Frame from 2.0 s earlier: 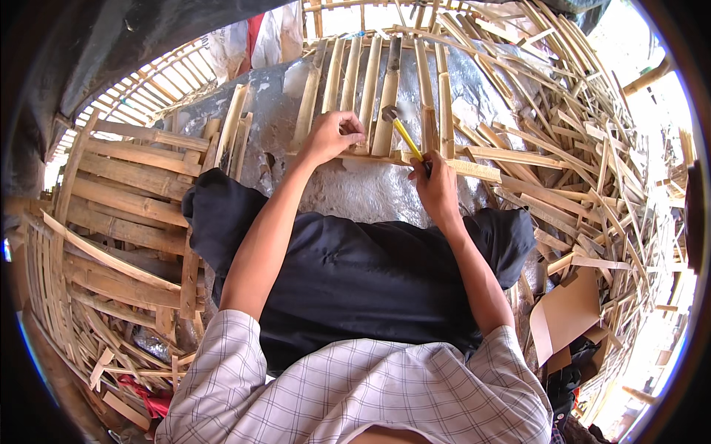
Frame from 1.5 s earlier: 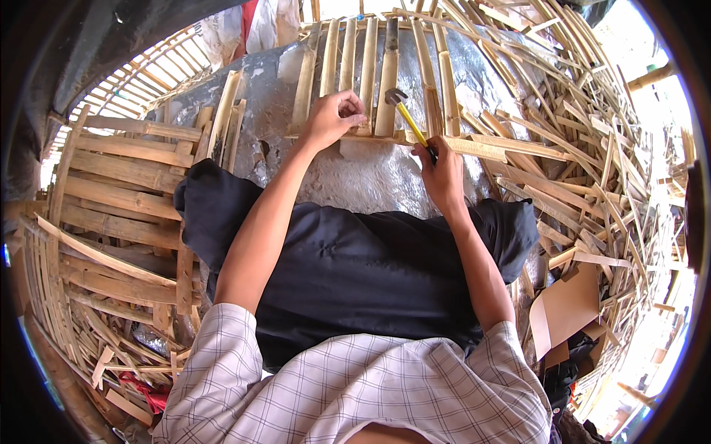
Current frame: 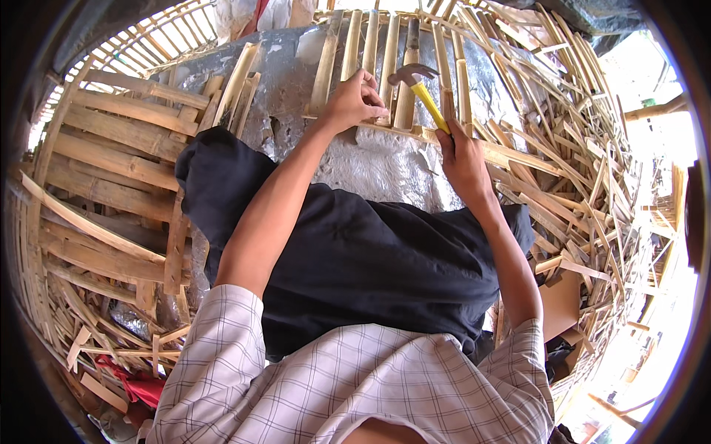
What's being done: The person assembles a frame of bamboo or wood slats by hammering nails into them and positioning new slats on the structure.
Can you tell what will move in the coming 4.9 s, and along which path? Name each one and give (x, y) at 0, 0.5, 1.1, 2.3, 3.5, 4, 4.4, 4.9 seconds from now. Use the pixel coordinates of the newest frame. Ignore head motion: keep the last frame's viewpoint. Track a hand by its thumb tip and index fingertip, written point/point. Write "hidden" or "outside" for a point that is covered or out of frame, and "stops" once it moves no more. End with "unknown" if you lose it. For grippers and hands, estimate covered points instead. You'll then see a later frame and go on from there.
claw hammer with yellow handle: (428, 102) (415, 118) (414, 117) (426, 131) (416, 136) stops
left hand: (386, 113)/(374, 91) (384, 113)/(377, 89) (370, 99)/(377, 95) (387, 112)/(389, 109) (362, 104)/(354, 105) stops
right hand: (440, 133)/(445, 131) (431, 141)/(436, 140) (431, 144)/(437, 142) (427, 154)/(428, 170) (421, 161)/(421, 176) stops

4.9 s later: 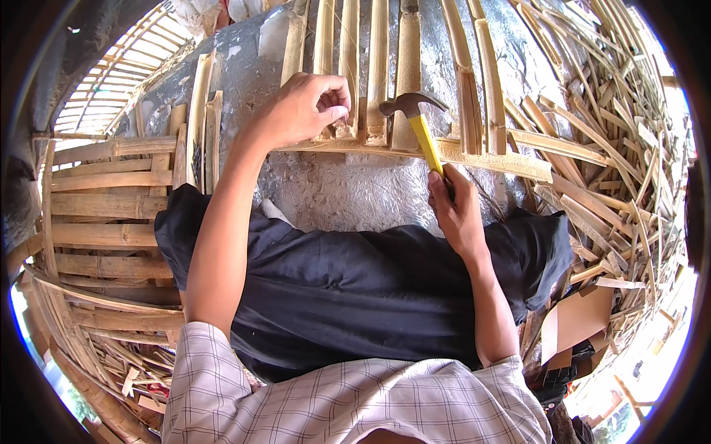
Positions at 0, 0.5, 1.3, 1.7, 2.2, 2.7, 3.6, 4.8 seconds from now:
claw hammer with yellow handle: (424, 138) (424, 137) (426, 138) (417, 123) (394, 117) (399, 102) (405, 105) (390, 114)
left hand: (343, 110)/(338, 109) (341, 117)/(339, 112) (342, 120)/(342, 114) (348, 118)/(343, 89) (355, 118)/(347, 90) (354, 117)/(353, 86) (348, 83)/(353, 68) (336, 79)/(351, 69)
right hand: (431, 174)/(437, 191) (430, 174)/(435, 190) (431, 175)/(437, 186) (432, 166)/(441, 168) (427, 154)/(437, 155) (427, 150)/(435, 149) (435, 145)/(442, 144) (429, 141)/(434, 137)

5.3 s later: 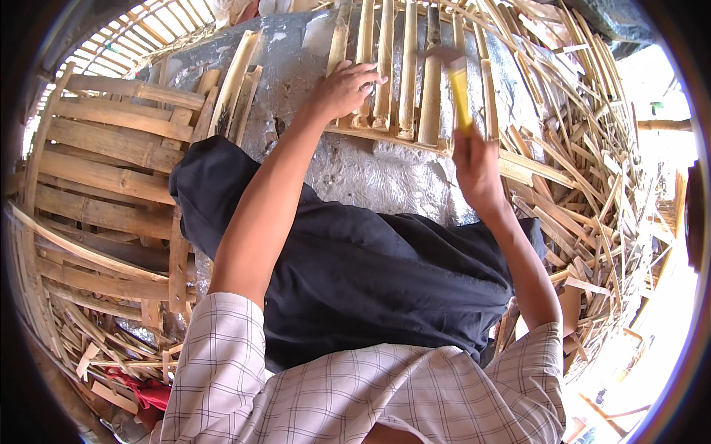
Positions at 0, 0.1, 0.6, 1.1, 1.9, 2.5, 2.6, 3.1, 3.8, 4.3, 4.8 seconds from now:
claw hammer with yellow handle: (459, 94) (419, 121) (453, 74) (466, 84) (450, 121) (441, 131) (452, 115) (482, 83) (457, 108) (498, 83) (483, 109)
bamboo slat frame: (419, 71) (419, 71) (419, 71) (419, 71) (429, 73) (436, 75) stops
left hand: (367, 86)/(379, 82) (365, 83)/(378, 78) (358, 84)/(372, 79) (369, 89)/(378, 81) (367, 75)/(349, 77) (384, 88)/(328, 68) (385, 90)/(332, 73) (387, 90)/(347, 82) (390, 91)/(355, 89) (387, 93)/(353, 85) (394, 92)/(364, 95)
right hand: (456, 134)/(456, 136) (440, 148)/(443, 148) (459, 118)/(461, 124) (459, 127)/(458, 134) (460, 160)/(465, 168) (464, 160)/(465, 157) (476, 147)/(477, 149) (484, 129)/(483, 138) (479, 143)/(483, 143) (490, 132)/(487, 130) (476, 148)/(475, 155)

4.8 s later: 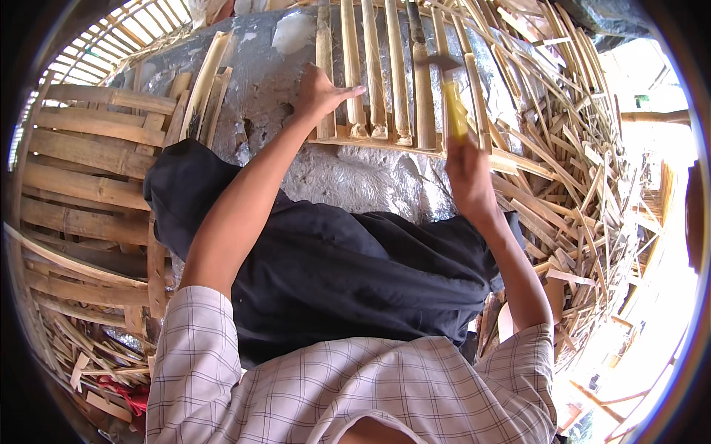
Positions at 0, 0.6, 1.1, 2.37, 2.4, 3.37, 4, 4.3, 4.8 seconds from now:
claw hammer with yellow handle: (453, 103) (423, 126) (452, 90) (480, 93) (484, 105) (434, 175) (463, 196) (473, 215) (458, 213)
left hand: (364, 89)/(334, 93) (358, 88)/(322, 83) (357, 90)/(323, 86) (364, 91)/(330, 92) (367, 92)/(333, 92) (362, 84)/(324, 45) (374, 119)/(375, 111) (382, 115)/(385, 107) (379, 110)/(383, 103)
right hand: (446, 143)/(446, 150) (446, 160)/(454, 162) (459, 137)/(461, 150) (460, 148)/(461, 150) (462, 150)/(462, 151) (438, 210)/(441, 219) (449, 218)/(444, 232) (454, 232)/(448, 247) (439, 245)/(431, 253)

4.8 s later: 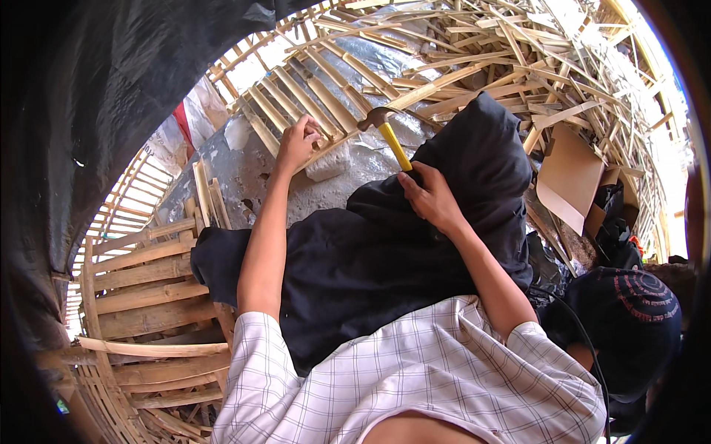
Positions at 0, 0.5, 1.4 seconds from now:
claw hammer with yellow handle: (392, 142) (338, 121) (326, 126)
left hand: (317, 134)/(316, 128) (303, 141)/(305, 121) (320, 152)/(312, 135)
right hand: (400, 172)/(406, 184) (371, 130)/(370, 120) (364, 114)/(350, 113)

